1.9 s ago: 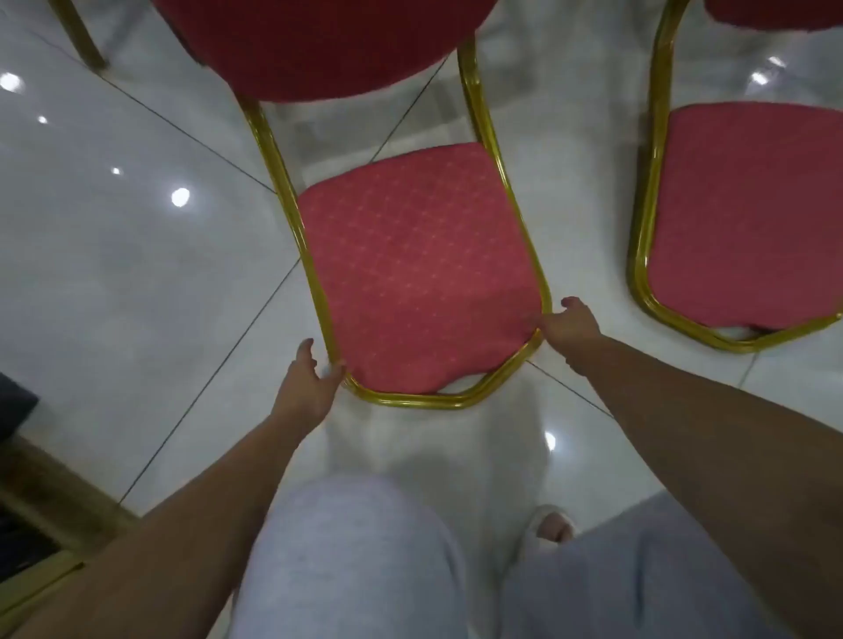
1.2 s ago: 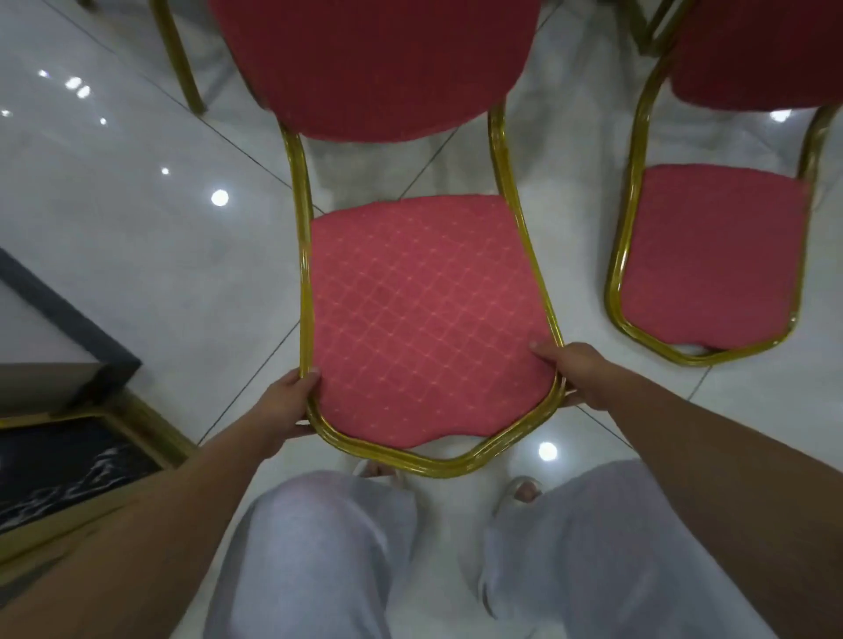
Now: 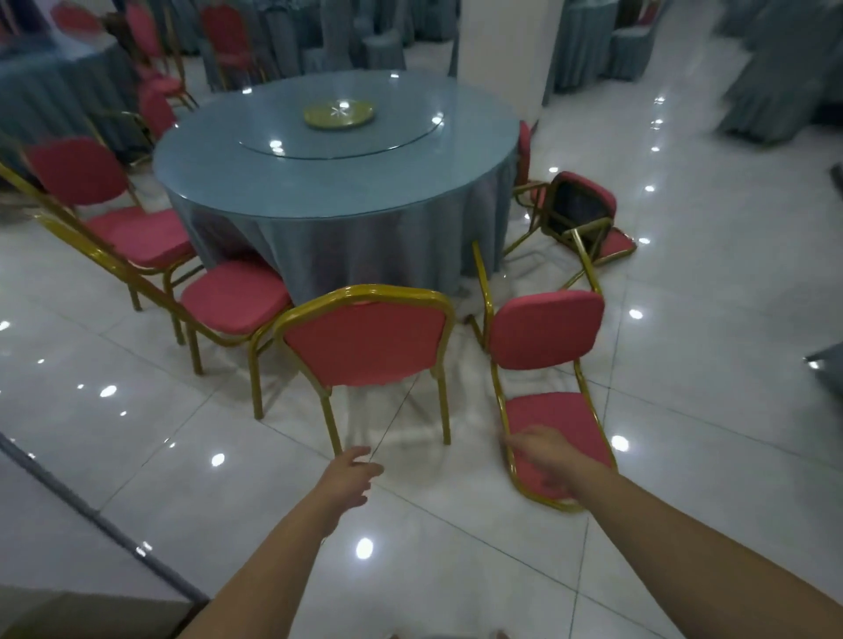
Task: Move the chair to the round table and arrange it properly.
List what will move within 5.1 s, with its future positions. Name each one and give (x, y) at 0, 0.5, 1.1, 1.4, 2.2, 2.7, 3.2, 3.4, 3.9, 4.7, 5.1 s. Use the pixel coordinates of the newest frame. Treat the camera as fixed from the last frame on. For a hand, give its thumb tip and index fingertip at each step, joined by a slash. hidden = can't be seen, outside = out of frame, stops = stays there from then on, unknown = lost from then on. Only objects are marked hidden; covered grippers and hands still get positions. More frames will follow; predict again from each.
red chair with gold frame: (549, 375) (549, 375) (549, 375) (549, 375) (549, 375) (549, 375) (536, 410) (534, 409) (569, 397) (636, 311) (484, 296)
left hand: (382, 466)/(373, 451) (497, 485)/(493, 468) (588, 537)/(572, 522) (610, 522)/(594, 509) (566, 465)/(556, 462) (528, 466)/(510, 469) (519, 469)/(514, 473) (517, 470)/(510, 473) (553, 460)/(547, 468) (681, 338)/(676, 346) (695, 324)/(662, 296)
right hand: (506, 436)/(512, 441) (654, 520)/(662, 528) (759, 549)/(759, 540) (776, 540)/(774, 534) (662, 461)/(665, 464) (601, 455)/(615, 457) (594, 447)/(602, 462) (594, 448)/(602, 461) (659, 461)/(662, 466) (819, 296)/(801, 294) (798, 282)/(785, 285)

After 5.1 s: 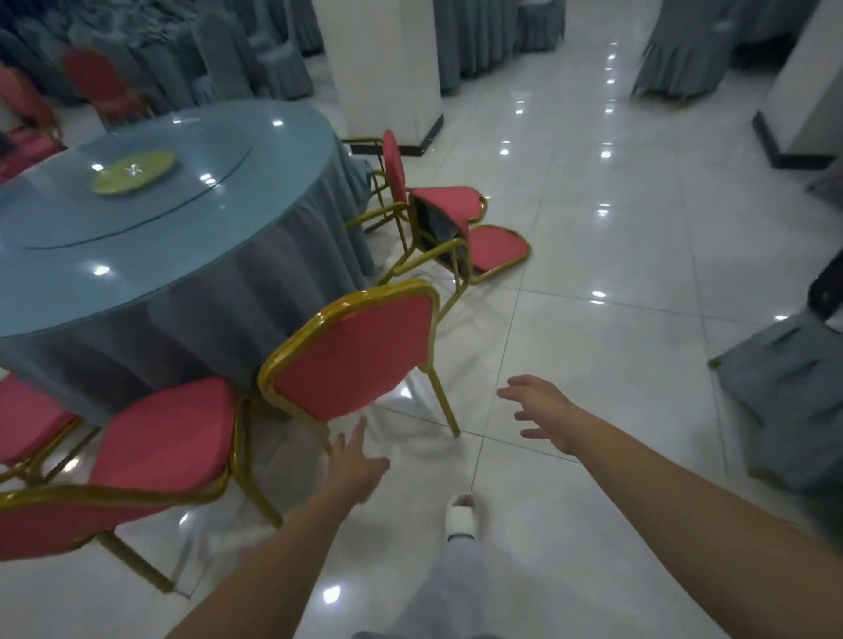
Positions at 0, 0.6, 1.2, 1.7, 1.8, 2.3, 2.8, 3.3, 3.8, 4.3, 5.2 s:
red chair with gold frame: (454, 244) (454, 244) (454, 244) (454, 244) (454, 244) (454, 244) (454, 244) (454, 244) (454, 244) (476, 255) (501, 118)
left hand: (383, 459)/(360, 414) (501, 295)/(493, 280) (513, 209)/(498, 199) (503, 168)/(487, 166) (500, 160)/(485, 161) (480, 130)/(466, 136) (527, 129)/(514, 146) (556, 149)/(551, 166) (540, 220)/(540, 226) (514, 259)/(516, 270) (550, 123)/(549, 131)
right hand: (497, 389)/(504, 382) (589, 289)/(601, 286) (616, 205)/(622, 205) (556, 135)/(558, 135) (551, 126)/(553, 126) (514, 102)/(510, 105) (507, 100)/(495, 107) (522, 123)/(512, 130) (503, 199)/(495, 202) (479, 234)/(478, 237) (506, 111)/(505, 109)

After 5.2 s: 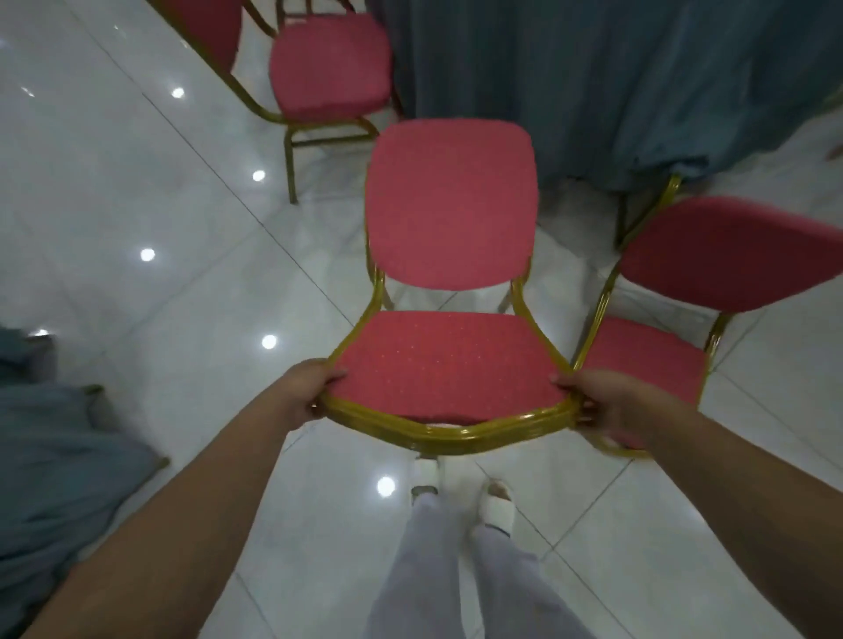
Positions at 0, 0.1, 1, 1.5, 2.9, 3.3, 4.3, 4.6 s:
red chair with gold frame: (450, 296) (458, 292) (421, 214) stops
red chair with gold frame: (685, 310) (685, 310) (685, 310) (685, 310) (685, 310) (685, 310) (744, 339) (840, 276)
left hand: (347, 372)/(348, 370) (342, 352)/(338, 351) (605, 378)/(579, 335) (706, 329)/(687, 304) (744, 493)/(724, 483) (613, 403)/(577, 392) (711, 400)/(692, 409) outside
right hand: (547, 386)/(561, 391) (554, 364)/(573, 370) (782, 399)/(787, 371) outside outside (700, 415)/(711, 409) outside outside

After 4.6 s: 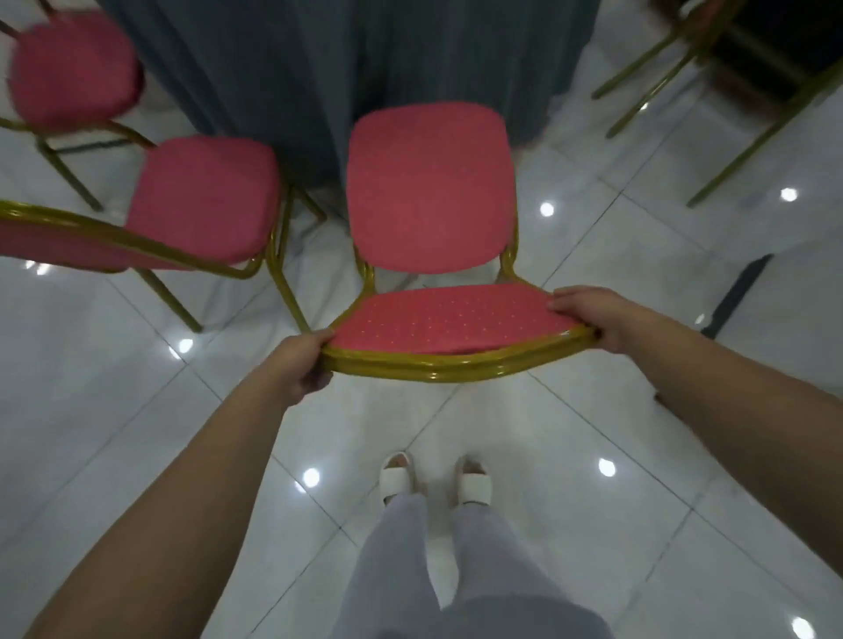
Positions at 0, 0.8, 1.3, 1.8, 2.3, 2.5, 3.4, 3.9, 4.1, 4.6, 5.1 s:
red chair with gold frame: (441, 264) (394, 192) stops
red chair with gold frame: (784, 59) (784, 59) (784, 59) (784, 59) (784, 59) (784, 59) (781, 49) (764, 66) (790, 54) outside (782, 75)
left hand: (332, 334)/(331, 347) (608, 276)/(589, 241) (783, 147)/(767, 138) outside outside outside outside outside/(743, 13) outside outside outside
right hand: (547, 308)/(545, 301) (734, 256)/(727, 248) outside outside outside outside outside outside/(836, 61) outside outside outside/(842, 81)

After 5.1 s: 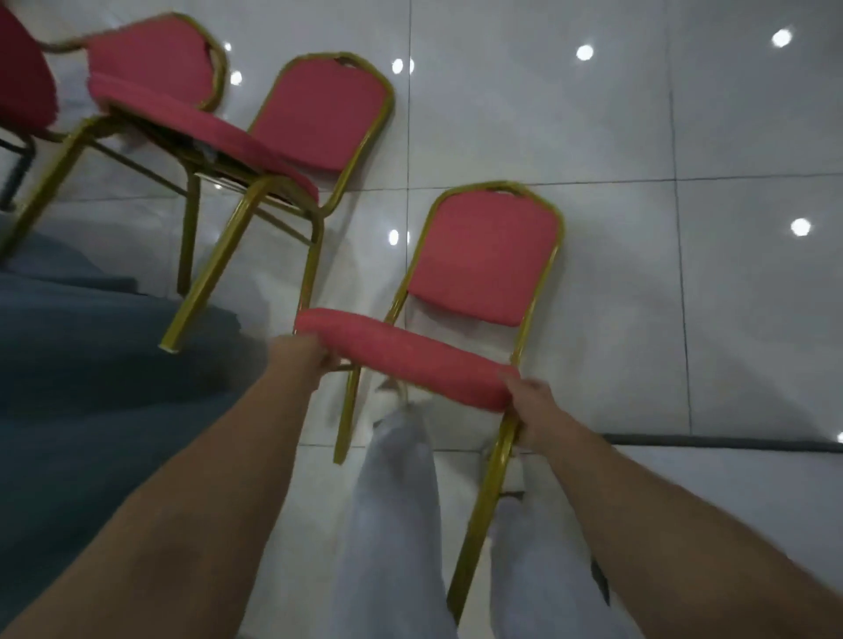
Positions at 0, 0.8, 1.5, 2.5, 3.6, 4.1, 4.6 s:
red chair with gold frame: (441, 329) (426, 372) (444, 323) (431, 340) (358, 469) (280, 528) (296, 596)
left hand: (331, 337)/(336, 342) (339, 361)/(317, 375) (331, 320)/(309, 320) outside/(263, 607) (72, 441)/(55, 413) outside (139, 169)/(148, 181)
right hand: (492, 365)/(509, 378) (457, 412)/(469, 442) (479, 385)/(491, 399) outside/(409, 601) outside/(333, 636) outside outside

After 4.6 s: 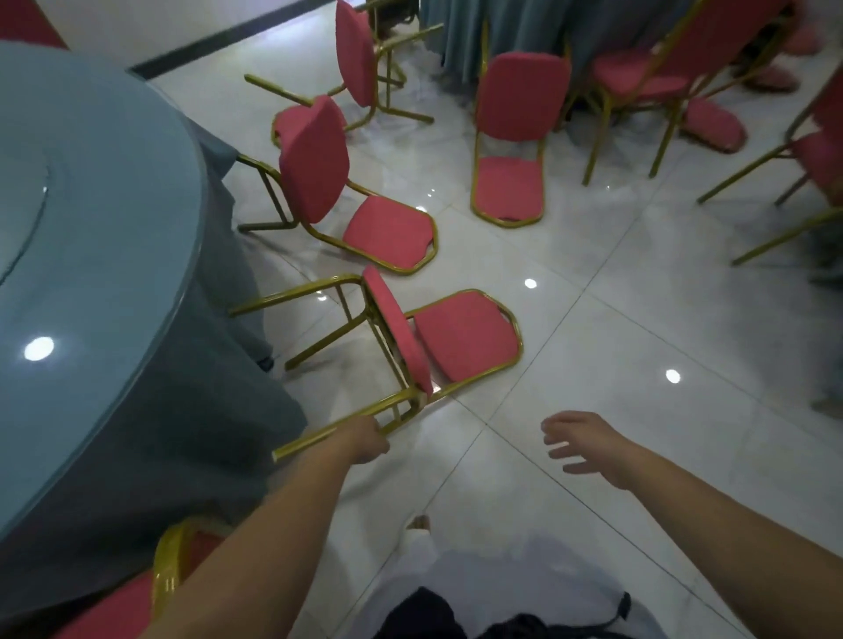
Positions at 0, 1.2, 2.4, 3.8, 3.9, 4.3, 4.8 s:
red chair with gold frame: (419, 340) (419, 340) (441, 345) (442, 301) (426, 309) (399, 307) (261, 466)
left hand: (386, 444)/(378, 432) (548, 318)/(539, 323) (468, 368)/(475, 374) (538, 282)/(521, 278) (513, 301)/(489, 297) (481, 180)/(443, 166) (481, 155)/(456, 158)
right hand: (543, 430)/(542, 433) (616, 252)/(616, 255) (509, 313)/(510, 330) (559, 197)/(531, 200) (537, 206)/(488, 194) (503, 180)/(472, 169) (515, 102)/(505, 102)

